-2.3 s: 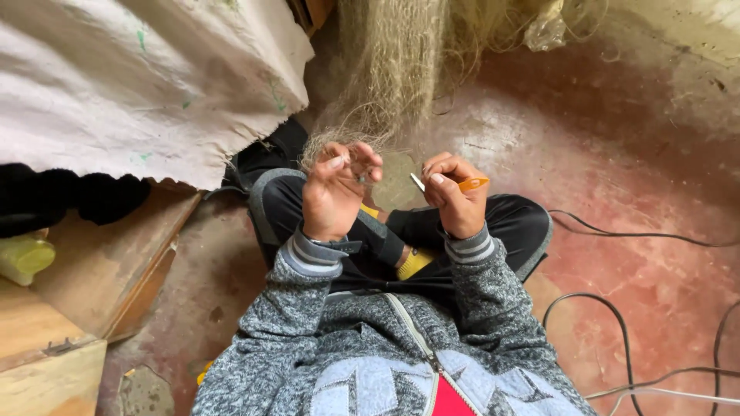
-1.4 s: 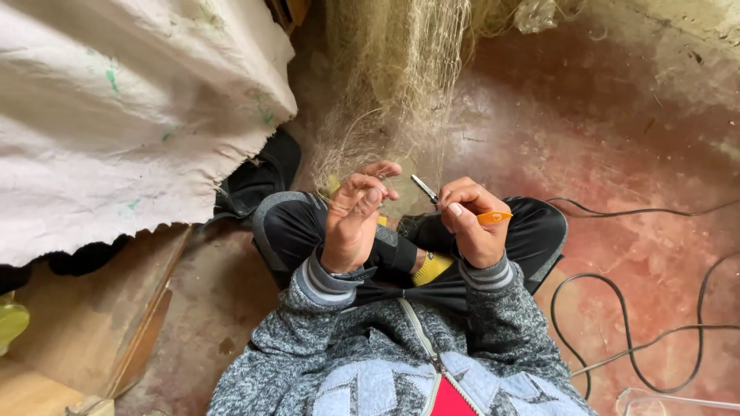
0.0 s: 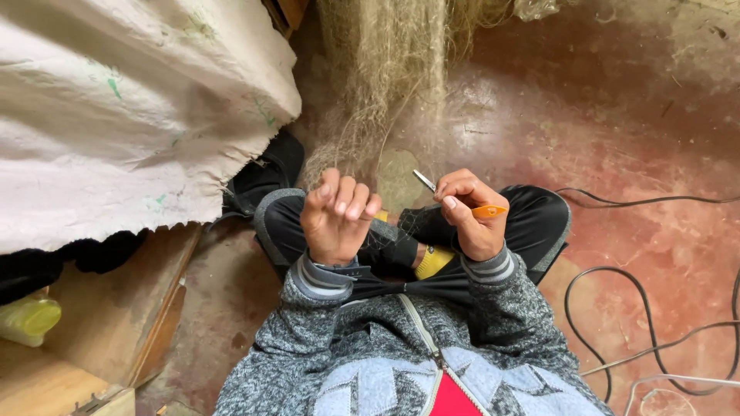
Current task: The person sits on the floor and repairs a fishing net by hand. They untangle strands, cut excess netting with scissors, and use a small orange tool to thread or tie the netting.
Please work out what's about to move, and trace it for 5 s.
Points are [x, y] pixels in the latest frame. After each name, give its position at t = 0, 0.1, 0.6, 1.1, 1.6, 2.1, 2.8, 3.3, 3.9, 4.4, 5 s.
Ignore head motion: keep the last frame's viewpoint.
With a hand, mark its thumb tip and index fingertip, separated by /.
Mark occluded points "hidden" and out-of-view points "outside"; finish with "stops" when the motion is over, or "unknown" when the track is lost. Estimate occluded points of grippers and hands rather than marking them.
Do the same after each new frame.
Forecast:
pale tangled fishing net: [376, 92] [383, 88] [385, 93] [389, 102] [369, 114] [351, 108] [352, 111] [352, 110] [349, 113] stops
small orange netting needle: [483, 213] [480, 215] [475, 224] [477, 228] [449, 257] [430, 257] [414, 247] [418, 248] [453, 226] [434, 242] [420, 222]
left hand: [331, 189]/[332, 202] [344, 181]/[346, 185] [358, 191]/[365, 189] [373, 204]/[375, 202] [365, 211]/[369, 208] [337, 213]/[344, 213] [332, 225]/[336, 226] [346, 208]/[321, 225] [354, 213]/[324, 235] [355, 210]/[328, 234] [362, 216]/[333, 237]
right hand: [447, 196]/[442, 200] [444, 198]/[439, 202] [436, 207]/[431, 207] [438, 206]/[433, 208] [392, 235]/[387, 234] [373, 245]/[372, 245] [365, 222]/[358, 220] [368, 224]/[364, 222] [405, 205]/[394, 205] [390, 212]/[384, 206] [369, 204]/[364, 203]

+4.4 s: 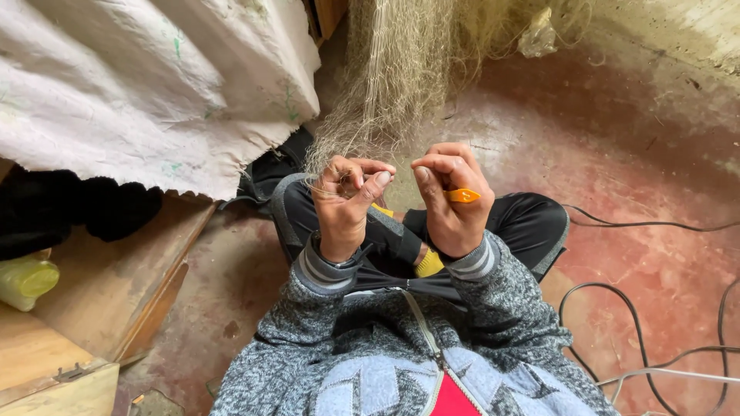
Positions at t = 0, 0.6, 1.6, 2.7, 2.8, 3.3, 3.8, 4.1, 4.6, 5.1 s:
pale tangled fishing net: [391, 81] [390, 85] [409, 77] [413, 40] [412, 36] [412, 8] outside outside stops
small orange netting needle: [458, 195] [444, 181] [452, 187] [479, 123] [473, 130] [445, 87] [469, 77] [486, 74] [471, 72] [477, 85]
left hand: [386, 171]/[358, 192] [392, 177]/[363, 194] [349, 156]/[351, 178] [350, 131]/[349, 130] [346, 128]/[346, 128] [353, 117]/[347, 123] [351, 69]/[357, 63] [374, 63]/[382, 43] [367, 53]/[383, 53] [380, 47]/[389, 45]
right hand: [421, 167]/[416, 162] [401, 162]/[396, 162] [405, 164]/[400, 168] [428, 91]/[420, 92] [426, 92]/[421, 94] [393, 80]/[387, 85] [419, 71]/[412, 78] [434, 58]/[424, 60] [417, 63]/[412, 71] [427, 63]/[420, 71]

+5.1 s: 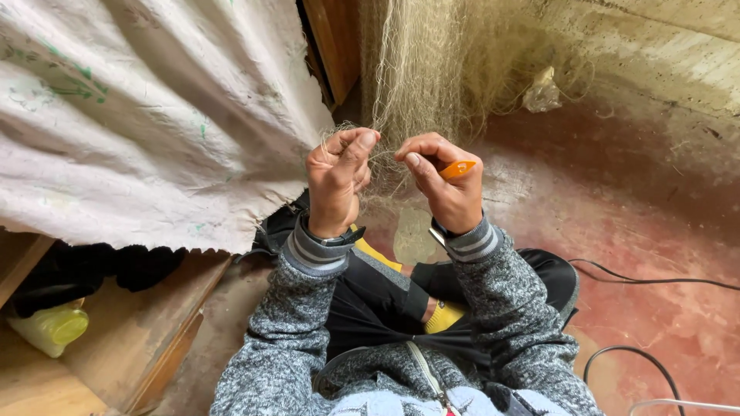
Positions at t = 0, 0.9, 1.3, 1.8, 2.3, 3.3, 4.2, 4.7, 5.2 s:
pale tangled fishing net: [416, 79] [416, 85] [410, 88] [398, 90] [390, 93] [391, 95] [406, 111] [402, 107] [399, 113]
small orange netting needle: [454, 170] [454, 178] [461, 194] [415, 178] [372, 162] [346, 192] [420, 209] [401, 196] [400, 201]
left hand: [368, 137]/[378, 133] [378, 152]/[381, 147] [364, 151]/[369, 154] [343, 159]/[349, 162] [338, 173]/[344, 176] [342, 186]/[347, 187] [360, 181]/[366, 185] [358, 183]/[363, 187] [354, 188]/[360, 189]
right hand: [408, 152]/[403, 158] [415, 156]/[409, 161] [427, 184]/[444, 135] [442, 174]/[417, 136] [377, 148]/[382, 155] [343, 203]/[330, 199] [425, 213]/[413, 206] [404, 194]/[397, 188] [401, 200]/[396, 194]

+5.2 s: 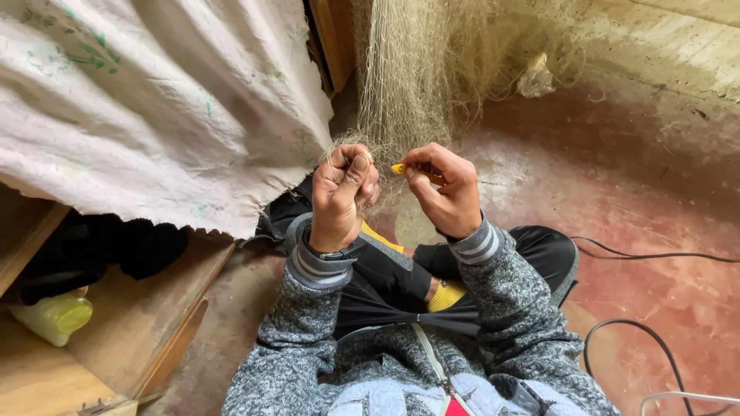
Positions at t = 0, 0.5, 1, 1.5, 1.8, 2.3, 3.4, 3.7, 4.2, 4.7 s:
pale tangled fishing net: [405, 81] [403, 79] [405, 82] [410, 86] [418, 87] [416, 91] stops
small orange netting needle: [407, 170] [413, 175] [428, 194] [476, 299] [462, 289] [444, 277] [393, 354] [389, 359] [384, 368] [393, 371]
left hand: [362, 157]/[367, 159] [363, 158]/[368, 162] [370, 160]/[373, 164] [376, 163]/[382, 166] [381, 165]/[384, 168] [379, 166]/[380, 170] [388, 168]/[387, 175] [386, 168]/[386, 174] stops
right hand: [407, 168]/[403, 162] [421, 172]/[411, 146] [438, 201]/[425, 186] [476, 293]/[462, 281] outside [421, 271]/[410, 262] [388, 346]/[370, 341] [386, 348]/[366, 345] [379, 361]/[366, 356] [386, 360]/[371, 366]

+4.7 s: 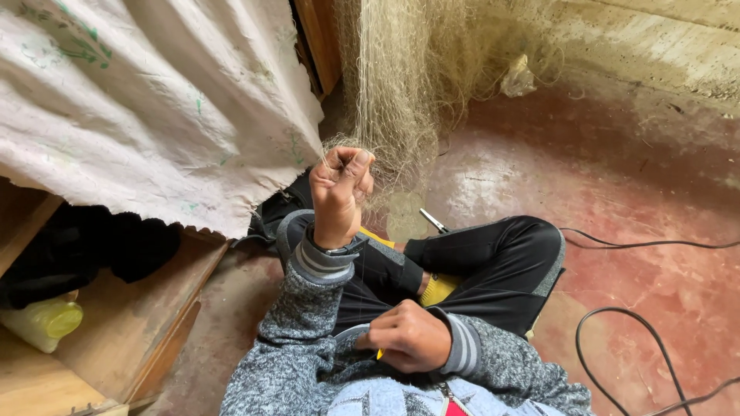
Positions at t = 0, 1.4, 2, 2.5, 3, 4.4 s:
pale tangled fishing net: [395, 83] [377, 84] [363, 73] [370, 68] [363, 71] [374, 67]
small orange netting needle: [380, 352] [414, 160] [388, 132] [388, 121] [382, 122] [398, 129]
left hand: [363, 155]/[366, 164] [352, 151]/[355, 148] [331, 142]/[340, 142] [334, 140]/[343, 145] [324, 144]/[333, 149] [343, 143]/[343, 141]
right hand: [373, 342]/[359, 349] [393, 170]/[392, 137] [369, 137]/[368, 143] [370, 129]/[366, 129] [360, 133]/[362, 134] [400, 114]/[377, 113]

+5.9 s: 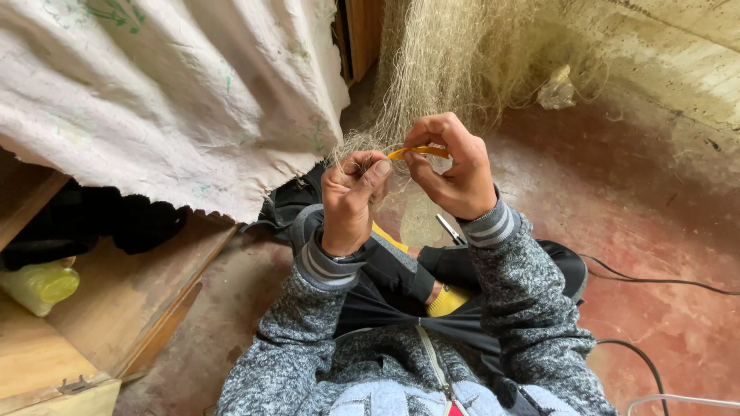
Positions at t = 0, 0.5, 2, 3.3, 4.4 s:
small orange netting needle: [419, 150] [420, 153] [404, 165] [409, 165] [712, 253]
left hand: [386, 161]/[387, 161] [385, 162]/[387, 162] [384, 170]/[387, 172] [390, 175]/[390, 174] [378, 173]/[381, 176]
right hand: [409, 151]/[414, 139] [409, 154]/[417, 141] [417, 158]/[407, 163] [405, 163]/[399, 164] [712, 263]/[694, 250]

